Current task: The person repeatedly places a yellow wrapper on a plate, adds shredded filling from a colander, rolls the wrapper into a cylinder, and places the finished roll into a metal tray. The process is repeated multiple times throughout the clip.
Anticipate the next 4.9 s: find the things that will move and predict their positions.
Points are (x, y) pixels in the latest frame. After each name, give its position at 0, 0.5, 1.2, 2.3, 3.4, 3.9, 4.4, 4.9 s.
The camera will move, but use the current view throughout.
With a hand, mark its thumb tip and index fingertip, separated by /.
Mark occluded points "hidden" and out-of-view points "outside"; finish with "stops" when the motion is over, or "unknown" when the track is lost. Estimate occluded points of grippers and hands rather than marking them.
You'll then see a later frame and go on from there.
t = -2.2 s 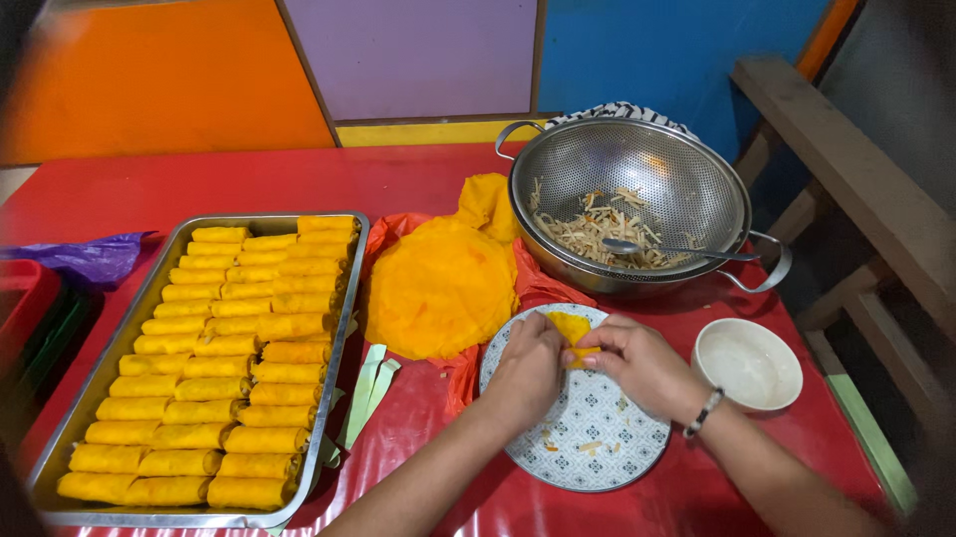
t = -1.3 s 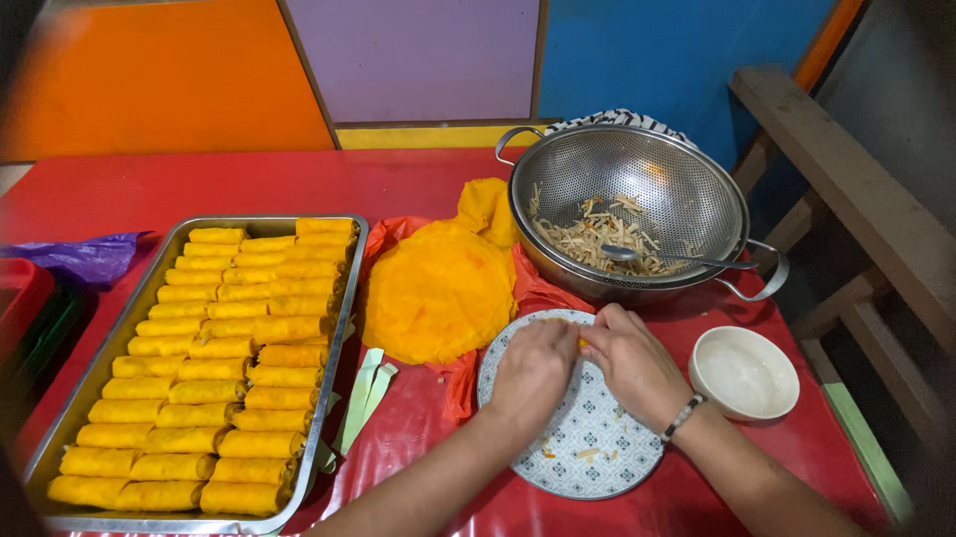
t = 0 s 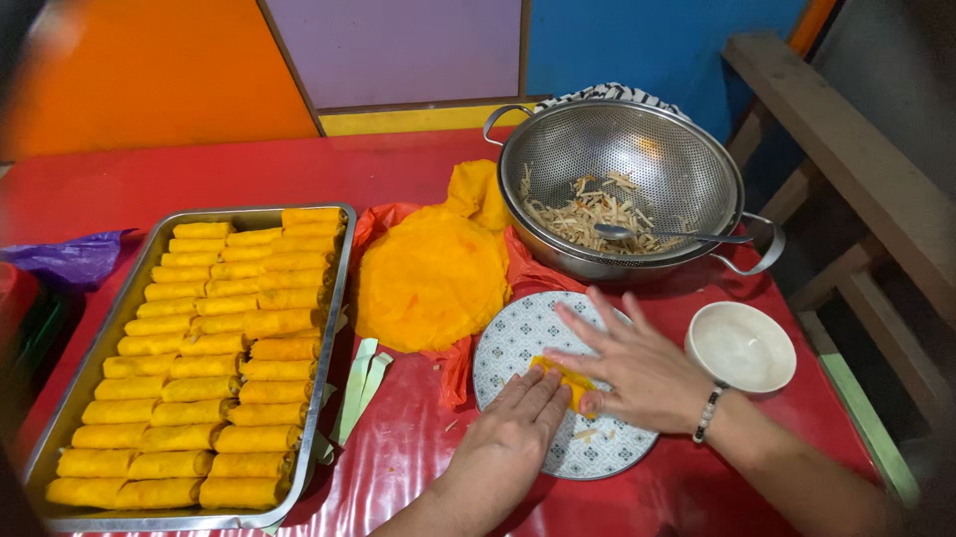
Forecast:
yellow spring roll: (568, 383) (596, 372) (557, 366) (266, 334) (264, 351) stops
yellow spring roll wrapper: (430, 279) (430, 279) (430, 279) (430, 279) (448, 280) (455, 299) (534, 368) (616, 343)
left hand: (538, 435)/(561, 387) (574, 395)/(590, 340) (551, 382)/(553, 351) (275, 333)/(258, 318) (436, 249)/(428, 234) (447, 259)/(467, 256) (529, 324)/(583, 301) (527, 347)/(532, 327)
right hand: (573, 413)/(545, 349) (585, 418)/(582, 317) (580, 384)/(560, 353) (561, 337)/(552, 306) (573, 339)/(566, 326) (564, 344)/(566, 294) (599, 340)/(591, 248) (653, 306)/(647, 293)

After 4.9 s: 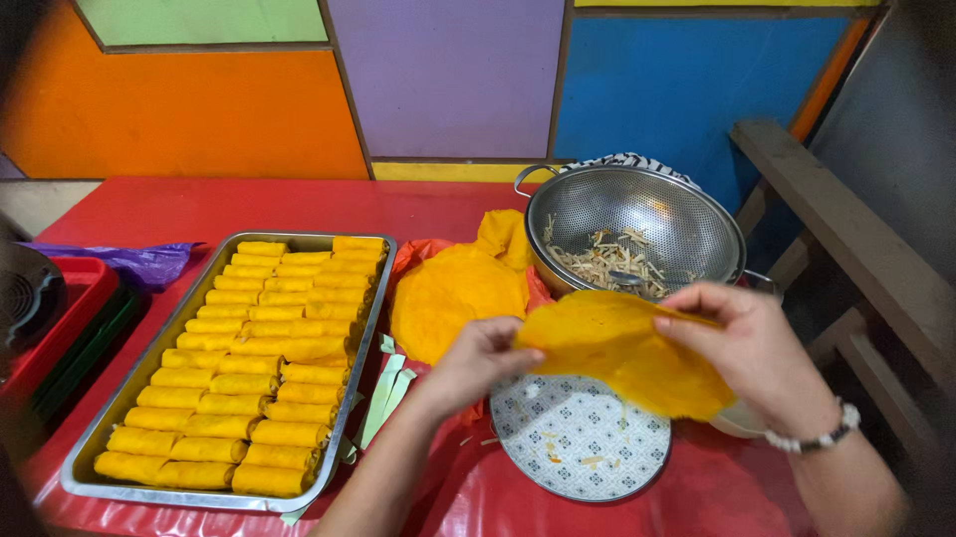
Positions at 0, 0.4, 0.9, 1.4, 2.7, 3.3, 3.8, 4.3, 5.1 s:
yellow spring roll wrapper: (624, 349) (579, 421) (581, 407) (576, 372) (569, 380) (570, 368) stops
metal spoon: (657, 285) (657, 285) (657, 285) (661, 241) (673, 241) (640, 299) (613, 370) (601, 364) (607, 345)
portion of shredded filling: hidden hidden hidden (611, 264) (619, 258) (601, 319) (591, 412) stops
left hand: (544, 355)/(549, 339) (545, 336)/(558, 335) (570, 334)/(584, 327) (553, 335)/(561, 321) (541, 330)/(551, 321) (539, 323)/(558, 303) (577, 423)/(595, 403) (581, 423)/(599, 388) (581, 424)/(580, 393)
right hand: (658, 322)/(653, 312) (642, 438)/(644, 393) (639, 394)/(637, 369) (679, 247)/(675, 253) (612, 255)/(672, 267) (603, 327)/(653, 326) (601, 428)/(616, 390) (603, 385)/(610, 383) (594, 390)/(613, 368)

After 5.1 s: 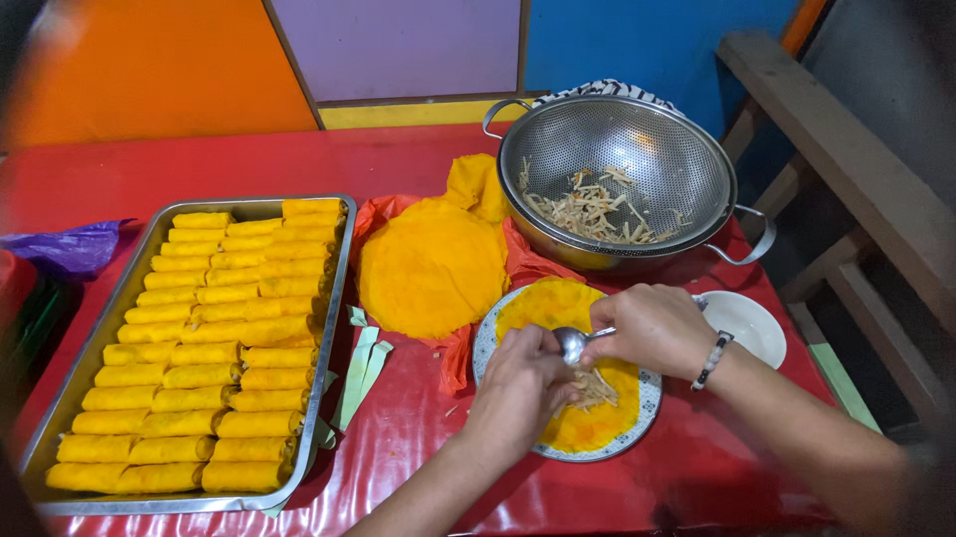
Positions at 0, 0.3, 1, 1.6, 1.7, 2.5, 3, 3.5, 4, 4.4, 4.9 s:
yellow spring roll wrapper: (568, 365) (568, 365) (568, 365) (568, 365) (568, 365) (568, 365) (565, 360) (565, 347) (565, 339) (574, 344) (562, 340)
metal spoon: (602, 334) (622, 268) (635, 188) stops
left hand: (572, 401)/(571, 369) (578, 406)/(581, 361) (562, 407)/(573, 379) (572, 411)/(568, 382) (572, 412)/(569, 374) (570, 414)/(579, 388) (565, 415)/(574, 365) (578, 393)/(590, 377) (573, 379)/(566, 374) (565, 369)/(561, 339) (567, 393)/(569, 373)
right hand: (585, 365)/(604, 338) (615, 273)/(636, 267) (622, 363)/(603, 340) (594, 394)/(575, 352) (596, 425)/(569, 334) (594, 417)/(568, 328) (599, 420)/(585, 330) (604, 433)/(596, 419) (605, 380)/(597, 360) (580, 405)/(582, 337) (581, 391)/(576, 378)

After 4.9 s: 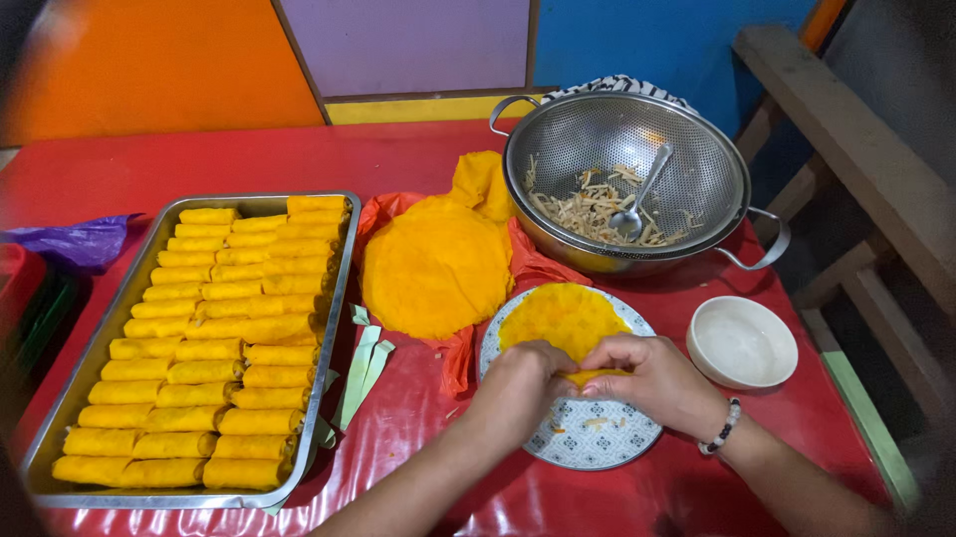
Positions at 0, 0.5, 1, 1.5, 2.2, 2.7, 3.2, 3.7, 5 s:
left hand: (573, 393)/(575, 373) (555, 385)/(550, 357) (538, 377)/(535, 364) (571, 394)/(580, 356) (565, 387)/(577, 362) (568, 385)/(575, 370) (574, 382)/(577, 330) (572, 370)/(568, 302) (573, 367)/(573, 344)
right hand: (586, 392)/(582, 379) (569, 391)/(563, 354) (575, 387)/(562, 367) (599, 391)/(594, 339) (599, 364)/(604, 345) (598, 373)/(590, 355) (591, 390)/(594, 334) (585, 380)/(578, 345) (587, 366)/(587, 340)

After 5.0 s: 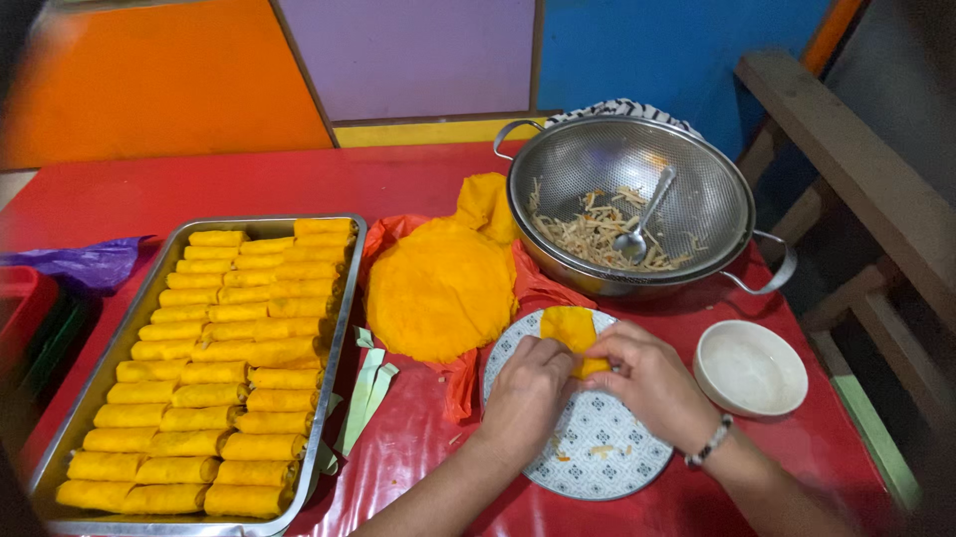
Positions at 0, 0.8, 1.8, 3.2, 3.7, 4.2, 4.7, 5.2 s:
yellow spring roll wrapper: (572, 342) (573, 334) (579, 331) (570, 393) (571, 388) (601, 380) (547, 358) (361, 353)
left hand: (578, 387)/(577, 364) (574, 356)/(568, 346) (573, 342)/(569, 337) (556, 444)/(573, 392) (558, 445)/(574, 395) (587, 394)/(608, 339) (545, 371)/(548, 338) (406, 361)/(391, 328)
right hand: (591, 386)/(591, 359) (587, 357)/(582, 349) (592, 351)/(585, 335) (709, 376)/(718, 366) (588, 428)/(547, 363) (595, 399)/(600, 324) (570, 379)/(558, 349) (545, 346)/(542, 302)

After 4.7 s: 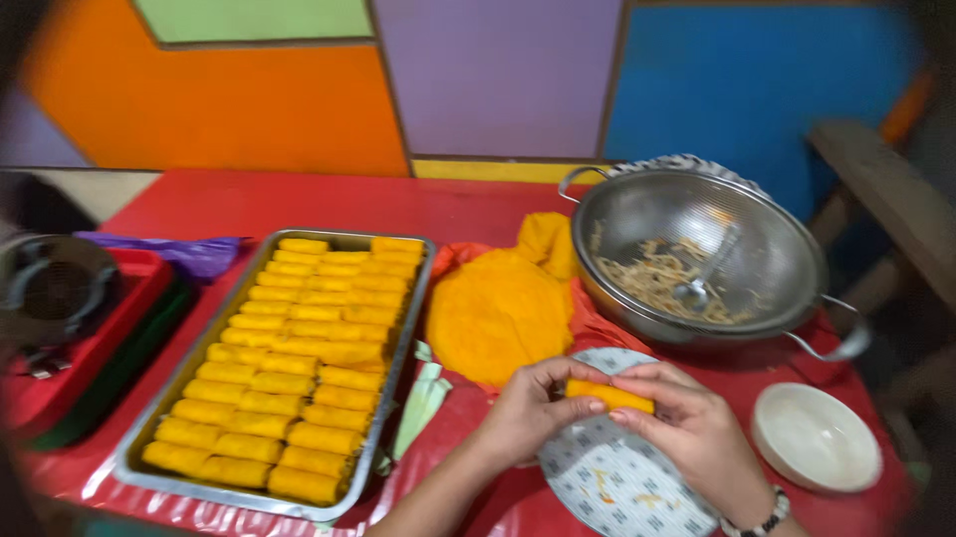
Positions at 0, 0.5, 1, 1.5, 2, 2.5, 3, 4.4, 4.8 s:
yellow spring roll wrapper: (609, 397) (440, 365) (328, 365) (342, 366) (356, 368) (356, 368) (356, 368) hidden hidden
yellow spring roll wrapper: (497, 316) (497, 316) (497, 316) (497, 316) (511, 325) (517, 325) (622, 398) (646, 399) (644, 404)
metal spoon: (711, 265) (711, 265) (711, 265) (711, 265) (711, 265) (711, 265) (711, 265) (739, 228) (710, 276)
left hand: (604, 411)/(609, 379) (470, 381)/(460, 348) (351, 374)/(349, 354) (389, 356)/(403, 319) (467, 288)/(465, 283) (488, 282)/(484, 275) (580, 362)/(621, 345) (586, 371)/(607, 350) (590, 373)/(609, 355)
right hand: (627, 424)/(616, 392) (602, 388)/(602, 344) (621, 378)/(617, 359) (626, 379)/(618, 364) (639, 379)/(630, 369) (633, 377)/(628, 367) (666, 376)/(643, 357) (743, 241)/(753, 248) (691, 297)/(688, 296)

